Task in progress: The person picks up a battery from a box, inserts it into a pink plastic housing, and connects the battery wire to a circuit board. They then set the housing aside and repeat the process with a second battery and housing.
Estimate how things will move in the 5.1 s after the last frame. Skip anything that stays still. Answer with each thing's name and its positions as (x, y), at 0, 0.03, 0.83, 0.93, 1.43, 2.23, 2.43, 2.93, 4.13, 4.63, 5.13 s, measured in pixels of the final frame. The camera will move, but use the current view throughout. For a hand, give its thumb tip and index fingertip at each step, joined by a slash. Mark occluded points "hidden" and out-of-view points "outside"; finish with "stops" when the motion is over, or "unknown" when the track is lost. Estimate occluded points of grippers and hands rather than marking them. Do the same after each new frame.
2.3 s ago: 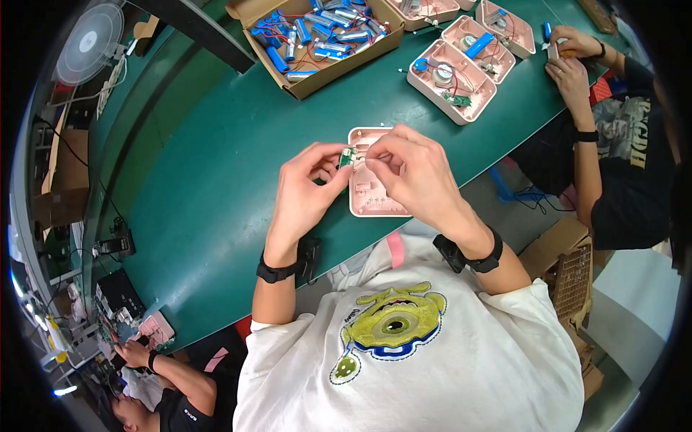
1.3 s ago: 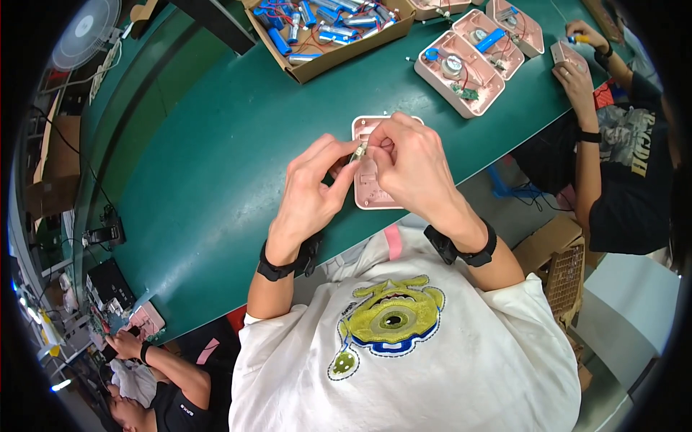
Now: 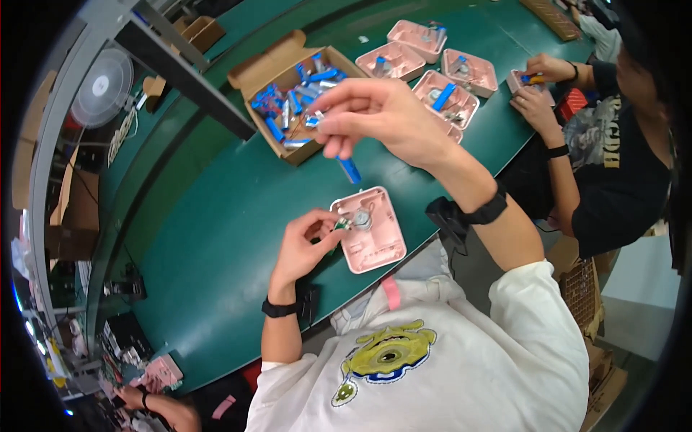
pink plastic housing: (369, 229) (369, 229) (369, 229) (369, 229) (369, 229) (369, 229) (369, 229) (369, 229) (417, 170) (424, 167) (424, 167)
blue battery with wire: (349, 170) (347, 178) (341, 202) (340, 205) (338, 216) (333, 217) (333, 215) (334, 207) (401, 159) stops
green circuit board: (342, 224) (343, 225) (332, 238) (331, 236) (332, 232) (332, 237) (331, 234) (329, 227) (416, 187) (429, 188) (429, 188)
left hand: (341, 235)/(338, 222) (341, 235)/(338, 222) (334, 233)/(326, 227) (331, 232)/(322, 228) (333, 232)/(324, 231) (333, 235)/(327, 233) (333, 233)/(326, 231) (330, 223)/(326, 221) (344, 241)/(351, 245) (453, 313)/(462, 311) (471, 320)/(480, 328)
right hand: (328, 114)/(316, 113) (329, 126)/(319, 126) (336, 228)/(336, 219) (339, 228)/(339, 220) (342, 232)/(342, 226) (342, 228)/(340, 225) (341, 226)/(340, 223) (345, 221)/(344, 215) (419, 203)/(425, 163) (403, 354)/(404, 343) outside/(372, 428)

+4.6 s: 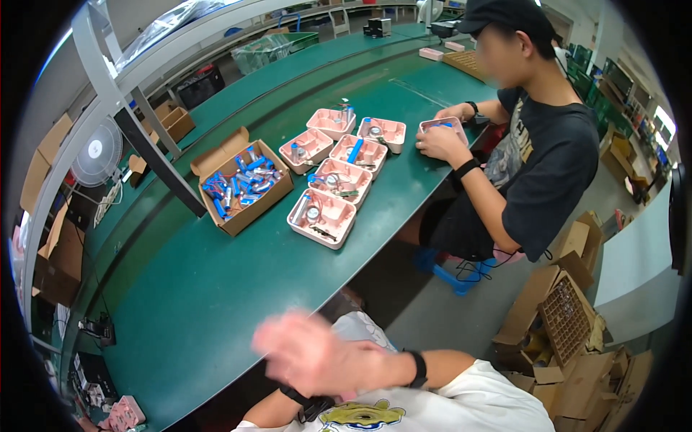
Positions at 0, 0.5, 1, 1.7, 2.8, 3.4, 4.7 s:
left hand: (362, 348)/(375, 347) (381, 353)/(397, 362) (354, 331)/(372, 338) (334, 308)/(350, 309) (356, 365)/(369, 350) (354, 380)/(364, 366) (202, 385)/(193, 382)
right hand: (282, 365)/(267, 341) outside (256, 401)/(236, 385) (234, 353)/(224, 338) (262, 410)/(245, 403) outside (313, 276)/(305, 249)

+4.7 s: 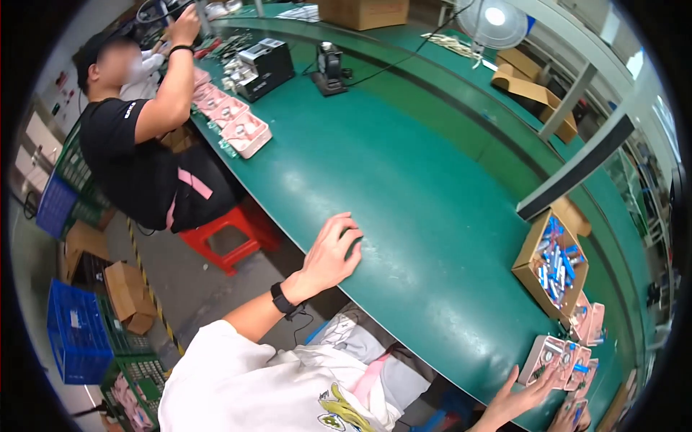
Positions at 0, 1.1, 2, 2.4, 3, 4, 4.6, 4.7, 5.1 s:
pink plastic housing: hidden hidden (212, 112) (212, 112) (212, 112) (276, 147) (319, 160) (341, 161) (495, 273)
green circuit board: hidden hidden hidden hidden hidden (257, 173) (292, 181) (309, 181) (443, 266)
stack of pink housings: hidden hidden hidden hidden hidden (249, 128) (284, 128) (303, 119) (470, 193)
left hand: (354, 245)/(357, 235) (268, 137)/(262, 128) (269, 132)/(261, 128) (292, 173)/(289, 170) (284, 112)/(280, 103) (245, 112)/(248, 123) (278, 107)/(282, 119) (298, 103)/(301, 116) (471, 164)/(457, 173)
right hand: (514, 368)/(542, 361) (477, 346)/(496, 336) stops

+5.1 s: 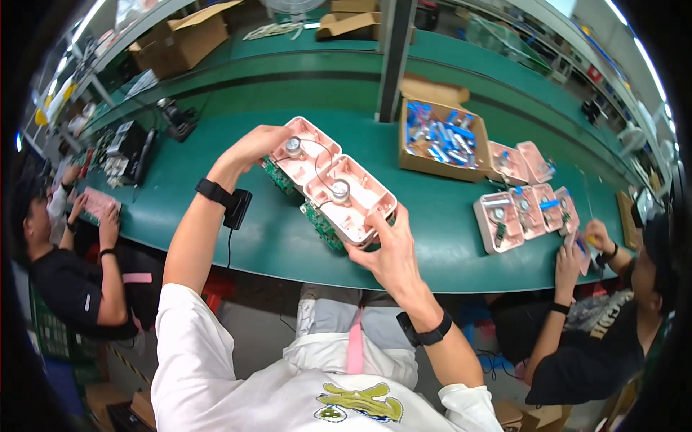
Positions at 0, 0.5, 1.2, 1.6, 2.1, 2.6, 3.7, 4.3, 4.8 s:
pink plastic housing: (349, 199) (372, 200) (453, 233) (431, 239) stops
green circuit board: (319, 221) (339, 219) (426, 234) (426, 225) (422, 220) (429, 207) (425, 210) stops
pink plastic housing: hidden hidden (373, 194) (366, 193) (352, 193) stops
green circuit board: hidden hidden (346, 211) (332, 210) stops
stack of pink housings: (303, 151) (322, 152) (322, 145) stops
left hand: (290, 130)/(291, 143) (330, 132)/(321, 146) (395, 229)/(410, 206) (396, 230)/(411, 204) (433, 227)/(438, 194) (438, 214)/(445, 189) (428, 216)/(430, 207) (428, 216)/(427, 208) (426, 220)/(425, 212)
right hand: (350, 243)/(365, 219) (368, 242)/(385, 226) (438, 264)/(458, 260) (439, 263)/(460, 252) (443, 201)/(447, 198) (468, 204)/(458, 203) (461, 219)/(460, 211) (452, 219)/(456, 215) (438, 220)/(441, 215)

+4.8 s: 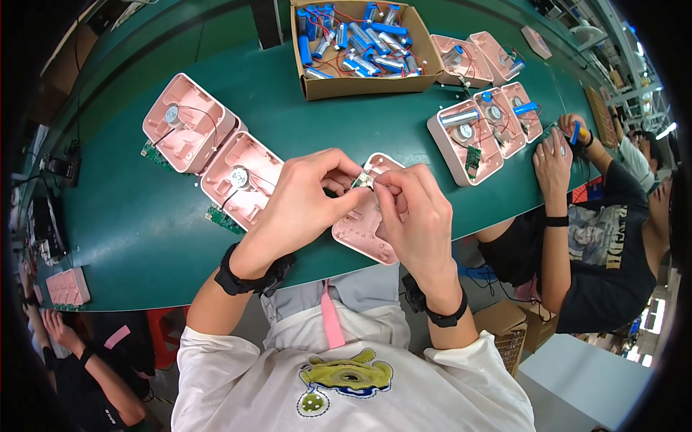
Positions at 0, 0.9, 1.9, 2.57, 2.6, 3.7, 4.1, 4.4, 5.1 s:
blue battery with wire: hidden hidden hidden (399, 119) (396, 130) (392, 170) (383, 172) (379, 172) (390, 165)
green circuit board: (361, 181) (367, 178) (364, 178) (358, 183) (358, 183) (358, 180) (357, 182) (356, 181) (348, 188)
right hand: (382, 187)/(386, 181) (387, 176)/(389, 172) (414, 26)/(406, 20) (461, 65)/(443, 59) (458, 82)/(442, 76) (438, 144)/(430, 137) (429, 142)/(424, 136) (396, 176)/(401, 168) (376, 191)/(382, 183)

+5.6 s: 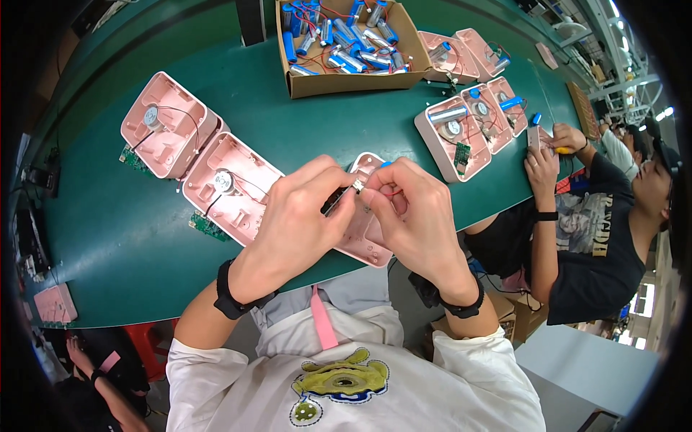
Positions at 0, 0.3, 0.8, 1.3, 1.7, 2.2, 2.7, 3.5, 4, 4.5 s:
pink plastic housing: (364, 219) (364, 219) (364, 219) (364, 219) (368, 212) (404, 154) (440, 146) stops
blue battery with wire: (384, 166) (385, 165) (386, 163) (376, 168) (356, 204) (396, 158) (437, 136) stops
green circuit board: (341, 195) (345, 190) (351, 186) (386, 233) (456, 174) (456, 174) (456, 174) (456, 174) (456, 174) hidden
pink plastic housing: (231, 187) (231, 187) (231, 187) (231, 187) (231, 187) (231, 187) (239, 191) (340, 182) (337, 201) (337, 201)
green circuit board: (209, 227) (209, 227) (209, 227) (209, 227) (209, 227) (209, 227) (198, 230) (303, 159) (306, 163) (293, 183)
left hand: (348, 192)/(350, 183) (355, 187)/(359, 176) (371, 189)/(377, 173) (386, 220)/(369, 210) (366, 290)/(365, 246) (266, 271)/(268, 245) (261, 266)/(256, 249) (283, 207)/(295, 178) (312, 174)/(301, 160) (298, 192)/(290, 181)
right hand: (370, 192)/(375, 188) (379, 185)/(383, 178) (414, 176)/(407, 153) (415, 183)/(410, 162) (407, 232)/(399, 198) (407, 205)/(418, 171) (426, 220)/(443, 184) (369, 256)/(350, 250) (382, 198)/(368, 190) (364, 203)/(360, 201)

